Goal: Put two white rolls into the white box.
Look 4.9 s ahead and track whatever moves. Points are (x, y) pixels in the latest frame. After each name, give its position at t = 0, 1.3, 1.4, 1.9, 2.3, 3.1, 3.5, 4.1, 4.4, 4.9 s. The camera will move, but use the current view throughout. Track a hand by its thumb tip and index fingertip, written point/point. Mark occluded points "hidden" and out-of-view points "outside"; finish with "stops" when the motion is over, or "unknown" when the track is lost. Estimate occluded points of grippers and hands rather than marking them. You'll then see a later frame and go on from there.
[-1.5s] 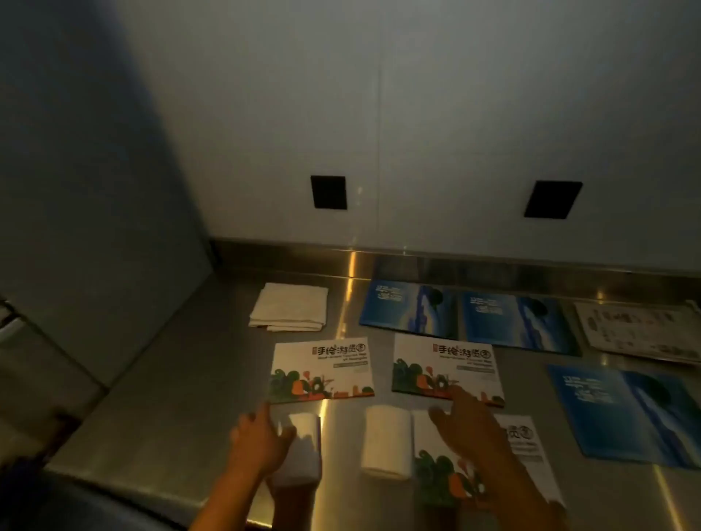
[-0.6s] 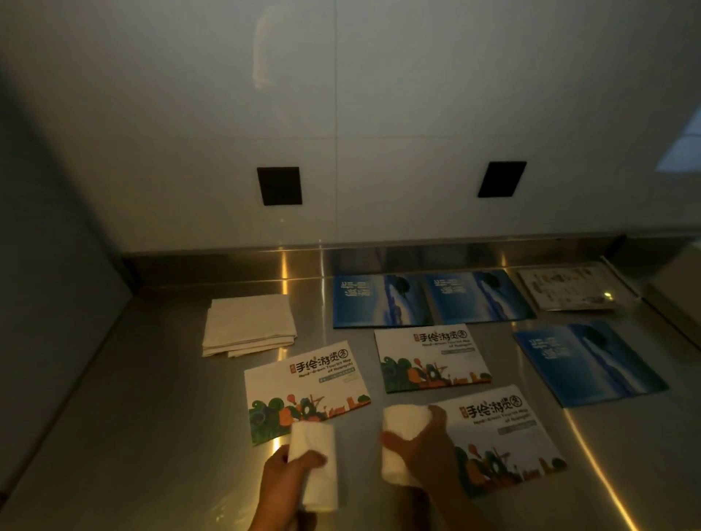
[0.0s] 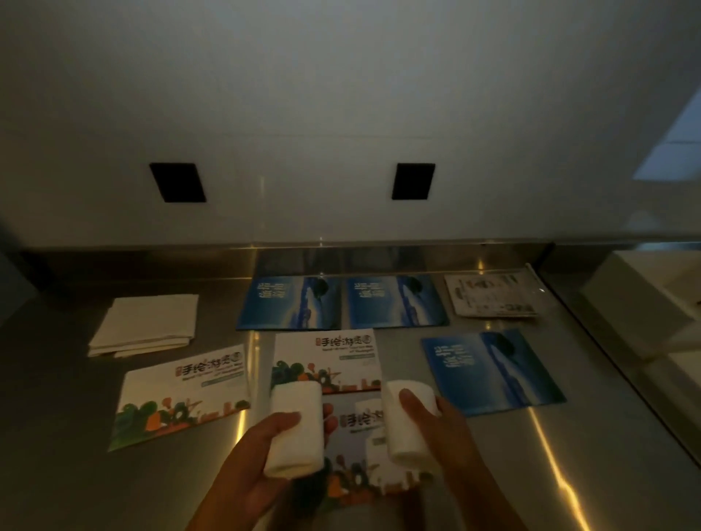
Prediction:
white paper roll: (296, 429) (535, 396) (547, 390) (616, 359) outside outside (670, 287) (635, 294) (638, 295) (640, 289)
white paper roll: (409, 425) (648, 388) (653, 383) outside outside outside outside (684, 325) (663, 334) (658, 330)
left hand: (306, 421)/(319, 407) (551, 382)/(530, 374) (564, 375)/(541, 370) (635, 348)/(610, 342) outside/(693, 337) outside (671, 278)/(645, 268) (637, 291)/(609, 280) (633, 292)/(615, 277) (642, 289)/(623, 278)
right hand: (400, 393)/(413, 395) (627, 356)/(626, 362) (633, 353)/(632, 359) (687, 333)/(682, 338) outside outside outside (690, 319)/(672, 310) (670, 323)/(656, 315) (670, 323)/(643, 309)

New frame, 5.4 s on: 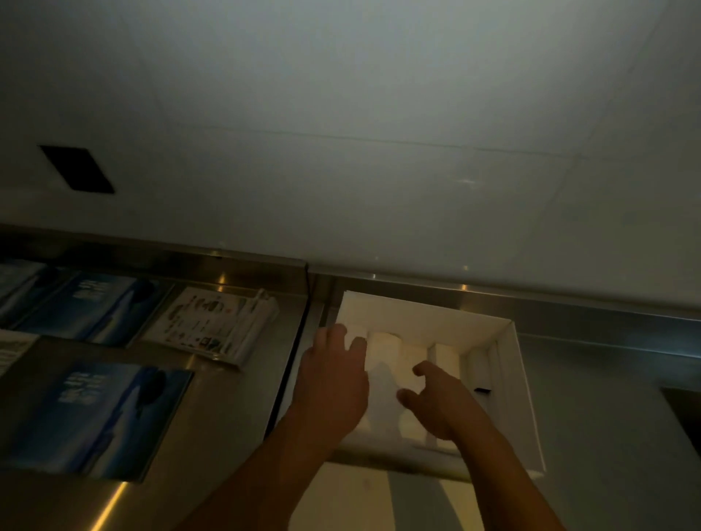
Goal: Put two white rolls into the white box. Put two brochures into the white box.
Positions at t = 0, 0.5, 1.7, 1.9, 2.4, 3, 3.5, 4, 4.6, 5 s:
white illustrated map brochure: outside outside outside outside outside outside outside outside (42, 410) (107, 390)
blue travel brochure: (96, 420) (96, 420) (96, 420) (96, 420) (110, 417) (115, 425) (117, 425) (166, 419) (294, 466) (405, 496)
left hand: (370, 364)/(365, 331) (190, 422)/(201, 376) outside outside outside outside outside outside outside (25, 391)/(56, 367)
right hand: (395, 388)/(411, 364) (246, 420)/(289, 376) (63, 444)/(96, 454) (57, 435)/(126, 430) (49, 453)/(157, 433) (80, 471)/(142, 457) (122, 419)/(157, 447) (184, 419)/(230, 443) (349, 479)/(388, 503) (494, 519)/outside

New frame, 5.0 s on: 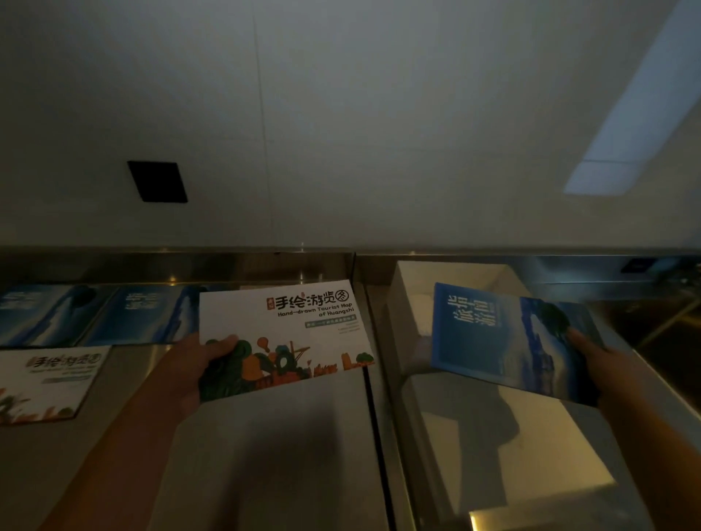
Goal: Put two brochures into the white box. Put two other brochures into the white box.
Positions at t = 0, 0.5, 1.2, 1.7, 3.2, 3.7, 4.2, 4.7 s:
white illustrated map brochure: (284, 337) (432, 319) (405, 255) (426, 267) (449, 308) stops
blue travel brochure: (515, 343) (586, 307) (475, 298) (448, 322) (460, 336) (460, 336) hidden hidden
left hand: (240, 338)/(243, 325) (383, 328)/(369, 317) (370, 268)/(366, 256) (396, 274)/(394, 267) (455, 322)/(442, 303) (370, 307)/(355, 286) (258, 351)/(249, 329) (185, 380)/(173, 354)
right hand: (567, 331)/(569, 353) (626, 292)/(632, 309) (511, 290)/(510, 292) (481, 309)/(481, 314) (548, 305)/(546, 295) (485, 306)/(478, 289) (387, 363)/(389, 343) (317, 382)/(324, 364)

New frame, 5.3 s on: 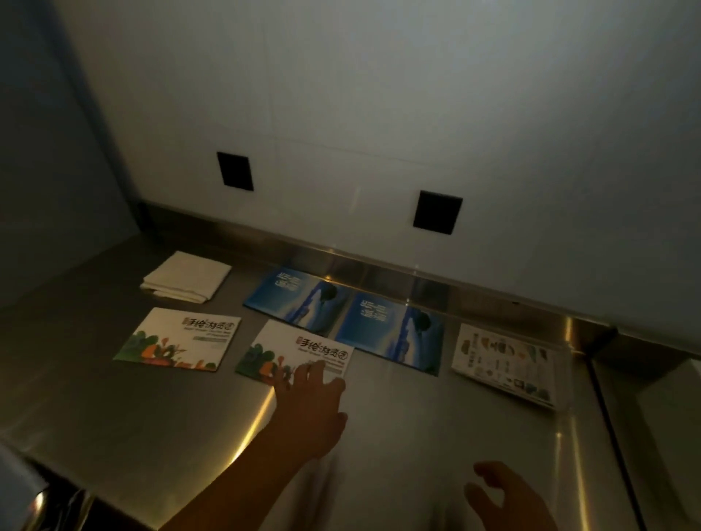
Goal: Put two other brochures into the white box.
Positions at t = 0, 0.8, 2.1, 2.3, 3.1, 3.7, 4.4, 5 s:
white illustrated map brochure: (180, 339) (180, 339) (187, 342) (191, 345) (222, 325) (325, 363) (405, 382) (531, 423)
white illustrated map brochure: (294, 354) (294, 354) (295, 359) (295, 360) (391, 395) (546, 448) (662, 473) outside
left hand: (346, 407)/(343, 377) (239, 345)/(243, 329) (159, 345)/(140, 336) (159, 350)/(132, 335) (176, 321)/(187, 309) (282, 359)/(291, 349) (367, 383)/(368, 364) (496, 425)/(490, 401)
right hand: (454, 481)/(464, 463) (358, 404)/(369, 397) (294, 364)/(336, 369) (298, 368)/(329, 371) (430, 390)/(424, 408) (610, 453)/(601, 472) outside outside

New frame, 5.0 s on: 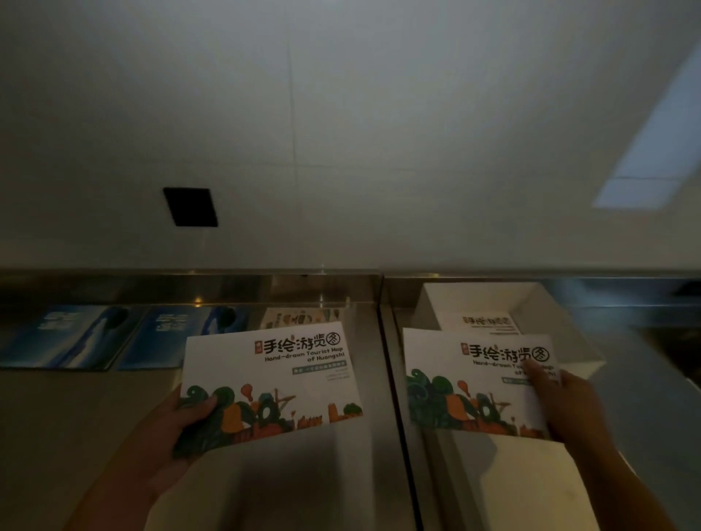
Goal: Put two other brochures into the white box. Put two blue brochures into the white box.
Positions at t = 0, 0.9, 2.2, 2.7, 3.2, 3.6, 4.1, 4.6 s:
white illustrated map brochure: (269, 384) (423, 329) (483, 308) (486, 328) (488, 333) stops
white illustrated map brochure: (481, 383) (554, 323) (513, 331) (513, 331) hidden hidden hidden hidden
left hand: (221, 400)/(230, 378) (389, 349)/(397, 331) (451, 319)/(449, 305) (462, 327)/(445, 307) (470, 342)/(450, 323) (454, 353)/(443, 326) (304, 373)/(294, 347) (202, 380)/(195, 355)
right hand: (526, 364)/(524, 386) (600, 305)/(601, 313) (538, 313)/(544, 299) (621, 357)/(618, 345) (618, 353)/(614, 338) (553, 367)/(547, 346) (427, 396)/(429, 372) (347, 400)/(356, 384)

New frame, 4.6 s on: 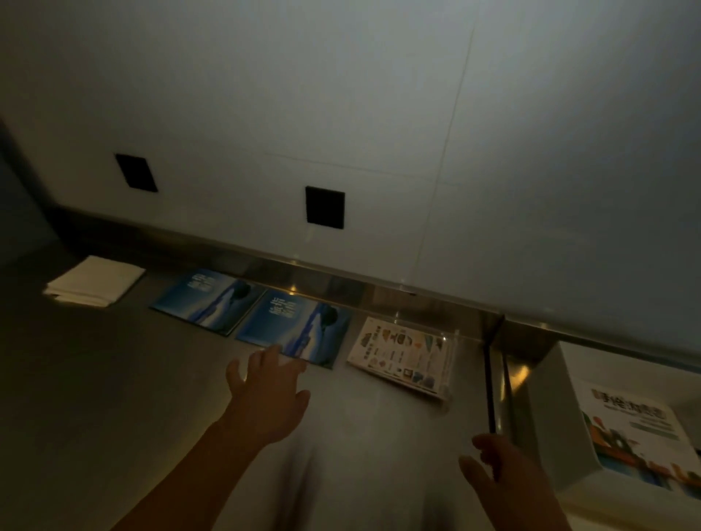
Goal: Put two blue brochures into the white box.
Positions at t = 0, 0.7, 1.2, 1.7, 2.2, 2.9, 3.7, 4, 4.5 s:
blue travel brochure: (208, 301) (208, 301) (208, 301) (216, 304) (211, 304) (166, 306) (241, 331) (271, 335) (315, 342)
blue travel brochure: (294, 326) (294, 326) (294, 326) (296, 327) (300, 331) (318, 339) (444, 375) (492, 391) (562, 417)
left hand: (311, 383)/(307, 354) (156, 326)/(158, 313) (168, 303)/(169, 299) (203, 307)/(177, 287) (190, 305)/(178, 296) (131, 302)/(138, 291) (196, 334)/(198, 316) (224, 335)/(228, 317) (268, 344)/(268, 325)
right hand: (453, 459)/(464, 441) (315, 385)/(329, 382) (300, 322)/(326, 328) (296, 331)/(347, 325) (300, 332)/(351, 336) (355, 326)/(357, 348) (507, 359)/(508, 384) (569, 379)/(559, 414) (651, 405)/(640, 446)

